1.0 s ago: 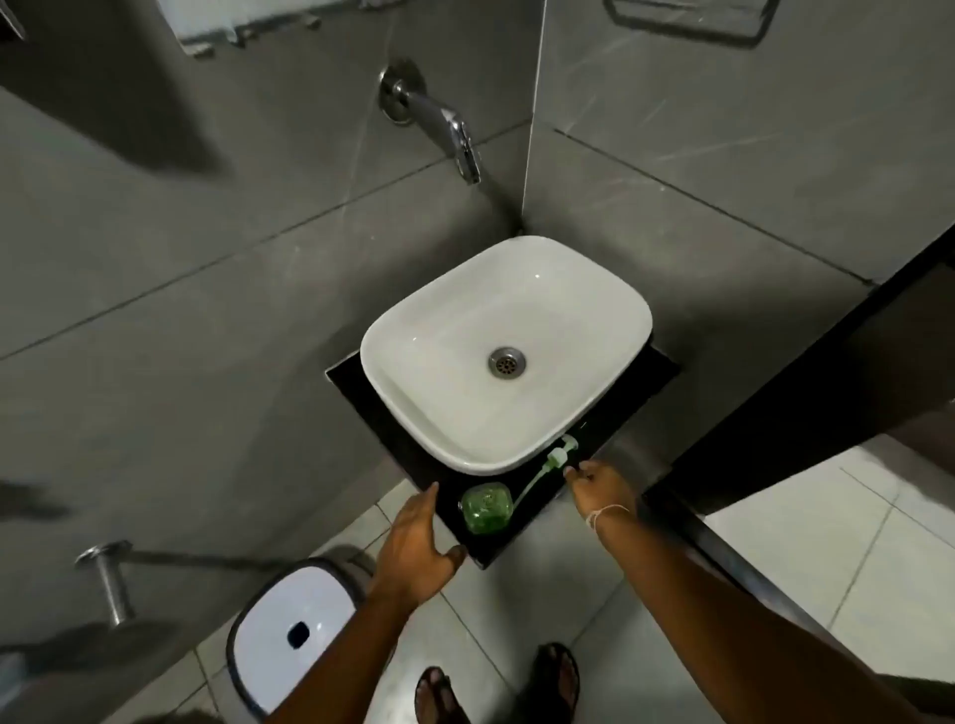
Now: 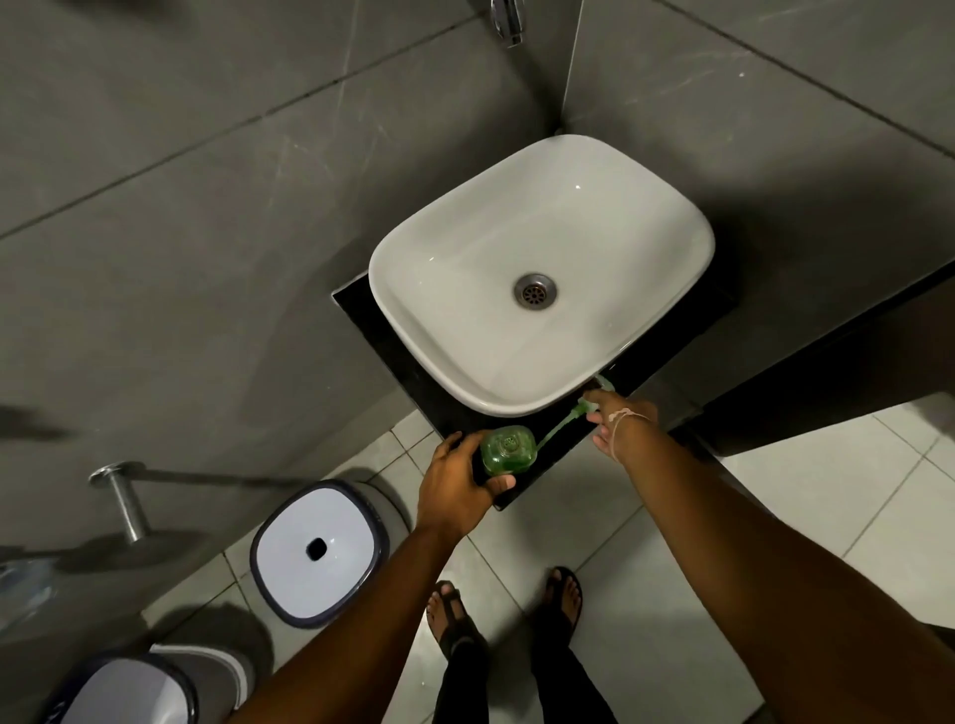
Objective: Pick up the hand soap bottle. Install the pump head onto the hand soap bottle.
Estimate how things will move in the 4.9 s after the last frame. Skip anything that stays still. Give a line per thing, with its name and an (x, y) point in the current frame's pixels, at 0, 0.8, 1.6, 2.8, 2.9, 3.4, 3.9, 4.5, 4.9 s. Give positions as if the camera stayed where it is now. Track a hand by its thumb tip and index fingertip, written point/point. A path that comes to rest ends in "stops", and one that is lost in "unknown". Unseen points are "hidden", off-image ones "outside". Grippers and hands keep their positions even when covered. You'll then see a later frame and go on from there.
soap pump head with tube: (585, 403) (540, 413) (510, 435) stops
right hand: (582, 396)/(591, 409) (534, 429)/(544, 408) (512, 457)/(516, 428) (509, 462)/(529, 452) (507, 459)/(528, 447) (500, 460)/(508, 433) (500, 461)/(513, 440) (508, 457)/(513, 437) (505, 459)/(509, 430)

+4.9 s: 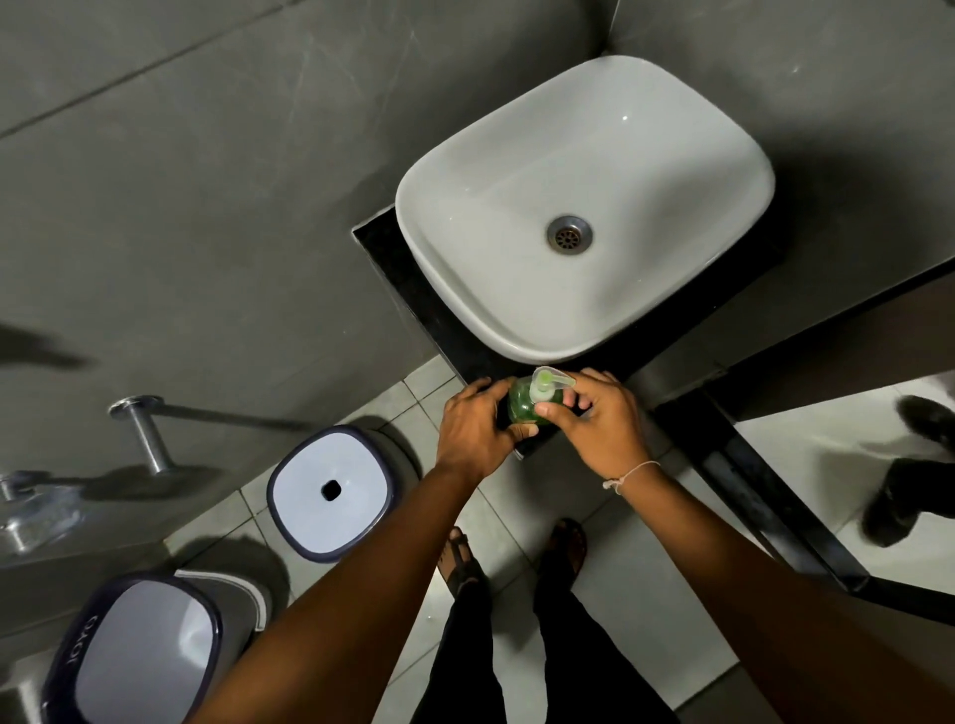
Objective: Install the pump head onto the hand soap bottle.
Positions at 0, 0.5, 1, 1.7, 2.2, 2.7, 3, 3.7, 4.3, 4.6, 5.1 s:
right hand: (536, 405)/(541, 376) (532, 408)/(537, 368) (520, 411)/(545, 376) (529, 405)/(555, 381) (530, 407)/(549, 384) (538, 405)/(545, 390) (529, 403)/(550, 397) (538, 405)/(540, 371) (539, 403)/(536, 373) (539, 403)/(538, 373) (553, 412)/(564, 356)

